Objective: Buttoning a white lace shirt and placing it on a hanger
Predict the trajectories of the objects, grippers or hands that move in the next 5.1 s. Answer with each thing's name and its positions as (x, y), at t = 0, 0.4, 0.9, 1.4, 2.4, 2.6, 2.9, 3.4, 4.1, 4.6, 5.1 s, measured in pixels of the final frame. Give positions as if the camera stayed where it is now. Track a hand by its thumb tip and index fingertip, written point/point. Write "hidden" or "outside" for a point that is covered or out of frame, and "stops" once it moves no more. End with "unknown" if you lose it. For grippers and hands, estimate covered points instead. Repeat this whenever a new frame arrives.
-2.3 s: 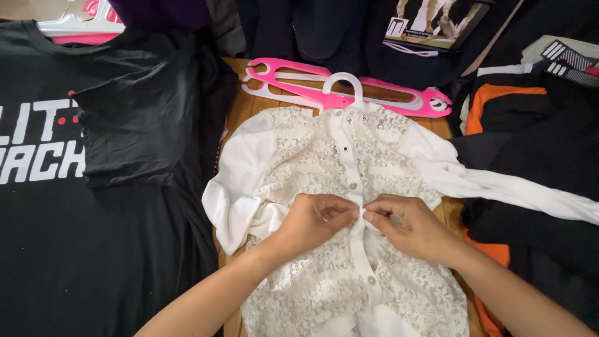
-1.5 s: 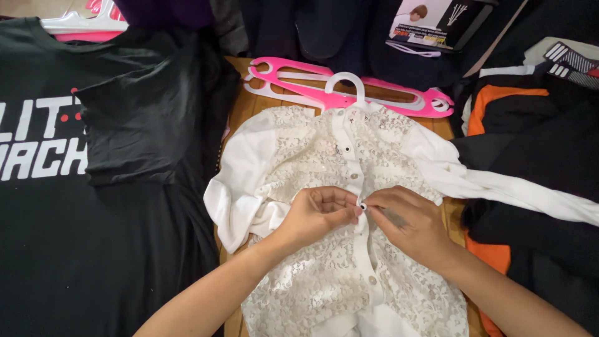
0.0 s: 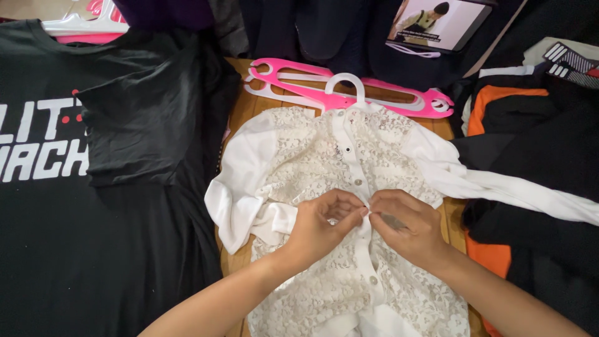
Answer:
left hand: (364, 212)/(362, 204) (364, 213)/(365, 200) (359, 210)/(360, 200) (357, 206)/(356, 199) (358, 206)/(355, 205) (358, 206)/(363, 207) (352, 204)/(361, 202) (352, 210)/(363, 208) (359, 208)/(361, 205) (360, 216)/(358, 213) (367, 221)/(366, 210)
right hand: (370, 206)/(370, 213) (372, 208)/(370, 216) (366, 209)/(368, 211) (369, 209)/(370, 205) (363, 208)/(360, 209) (366, 209)/(366, 208) (367, 211)/(367, 207) (367, 217)/(367, 212) (365, 210)/(366, 210) (364, 211)/(362, 215) (378, 220)/(368, 219)

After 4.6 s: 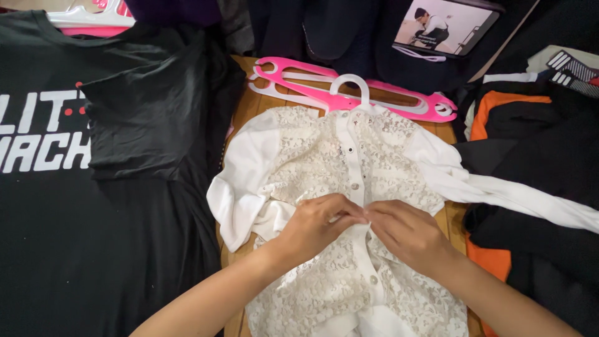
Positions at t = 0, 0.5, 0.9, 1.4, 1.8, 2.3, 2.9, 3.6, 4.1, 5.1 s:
left hand: (363, 218)/(362, 214) (370, 223)/(370, 211) (368, 218)/(370, 213) (368, 215)/(365, 206) (367, 212)/(364, 211) (366, 210)/(369, 211) (369, 219)/(369, 222) (367, 222)/(367, 211) (370, 220)/(372, 213) (282, 148)/(283, 144)
right hand: (369, 213)/(366, 216) (382, 222)/(372, 221) (375, 216)/(371, 212) (375, 210)/(369, 207) (374, 212)/(370, 206) (376, 212)/(376, 205) (379, 210)/(375, 214) (378, 218)/(370, 214) (384, 220)/(378, 222) (418, 164)/(415, 152)

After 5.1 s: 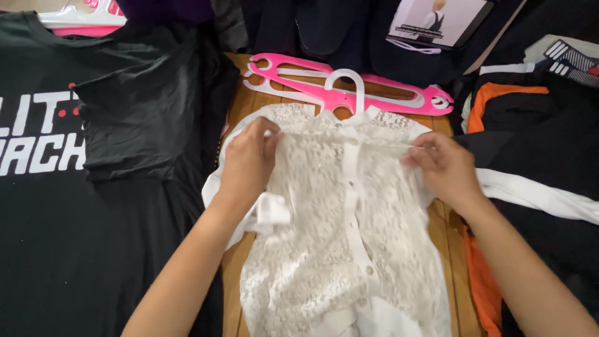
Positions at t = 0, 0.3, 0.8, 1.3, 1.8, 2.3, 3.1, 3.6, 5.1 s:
left hand: (277, 145)/(277, 141) (329, 194)/(333, 191) (338, 226)/(346, 218) (341, 213)/(342, 218) (352, 214)/(347, 212) (359, 211)/(356, 205) (352, 216)/(350, 200) (353, 219)/(352, 204) (354, 207)/(344, 204)
right hand: (413, 158)/(410, 146) (369, 202)/(369, 189) (373, 216)/(371, 214) (364, 223)/(360, 219) (364, 216)/(360, 209) (366, 209)/(364, 199) (363, 223)/(360, 210) (364, 225)/(360, 212) (365, 203)/(363, 198)

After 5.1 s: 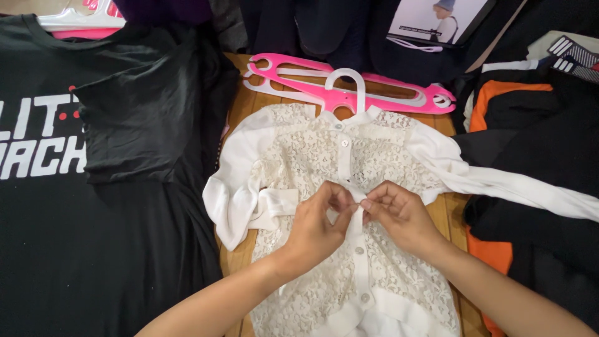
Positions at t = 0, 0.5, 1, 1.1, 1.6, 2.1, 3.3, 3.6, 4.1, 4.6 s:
white lace shirt: (356, 228) (355, 230) (352, 236) (352, 240) (351, 261) (348, 228) (344, 235) (329, 232) (342, 236) (329, 239)
left hand: (355, 208)/(345, 205) (351, 211)/(345, 202) outside/(339, 294) (319, 331)/(330, 292) outside (261, 149)/(240, 130) (352, 155)/(363, 143) (428, 159)/(460, 144) (479, 122)/(470, 125) (468, 136)/(473, 136)
right hand: (366, 204)/(364, 199) (364, 204)/(362, 194) (389, 334)/(381, 301) (401, 329)/(391, 305) outside (446, 163)/(453, 141) outside outside outside outside

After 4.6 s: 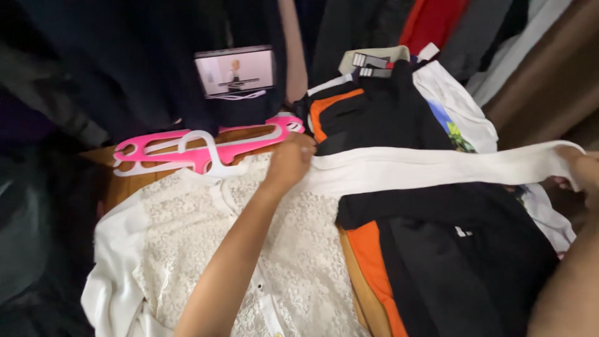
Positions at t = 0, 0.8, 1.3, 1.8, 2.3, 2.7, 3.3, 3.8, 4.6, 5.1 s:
white lace shirt: (251, 279) (257, 280) (259, 276) (263, 274) (254, 279) (239, 286) (254, 277) (243, 283) (208, 303) (198, 316)
left hand: (311, 148)/(316, 146) (226, 205)/(244, 191) (143, 261)/(120, 249) (128, 264)/(119, 250) (58, 275)/(98, 262) (149, 242)/(147, 227) (119, 262)/(107, 265) (92, 264)/(94, 266) outside (29, 287)/(40, 268)
right hand: (553, 143)/(554, 156) (329, 192)/(317, 175) (312, 176)/(310, 176) (312, 190)/(315, 181) (320, 178)/(314, 168) (265, 221)/(258, 215) (134, 256)/(122, 249) (117, 223)/(109, 224) outside (20, 294)/(29, 269)

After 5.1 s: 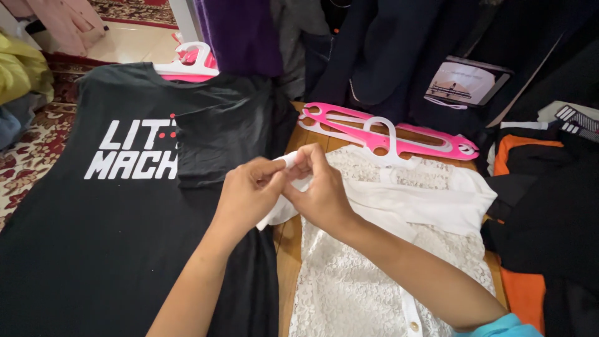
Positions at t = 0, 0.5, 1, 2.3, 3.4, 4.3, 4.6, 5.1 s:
white lace shirt: (395, 262) (396, 259) (396, 261) (398, 263) (396, 263) (285, 245) (153, 202) (155, 192)
white plastic hanger: (391, 157) (391, 157) (391, 157) (391, 157) (406, 152) (339, 59) (211, 11) (192, 70)
left hand: (281, 177)/(286, 168) (331, 203)/(330, 174) (316, 176)/(304, 174) (314, 189)/(300, 184) (329, 239)/(309, 241) (169, 297)/(190, 263) outside (53, 234)/(48, 233)
right hand: (280, 179)/(296, 164) (413, 172)/(411, 159) (437, 239)/(443, 214) (468, 214)/(462, 196) (455, 176)/(464, 174) (405, 89)/(422, 90) (278, 53)/(299, 55) (244, 83)/(256, 78)

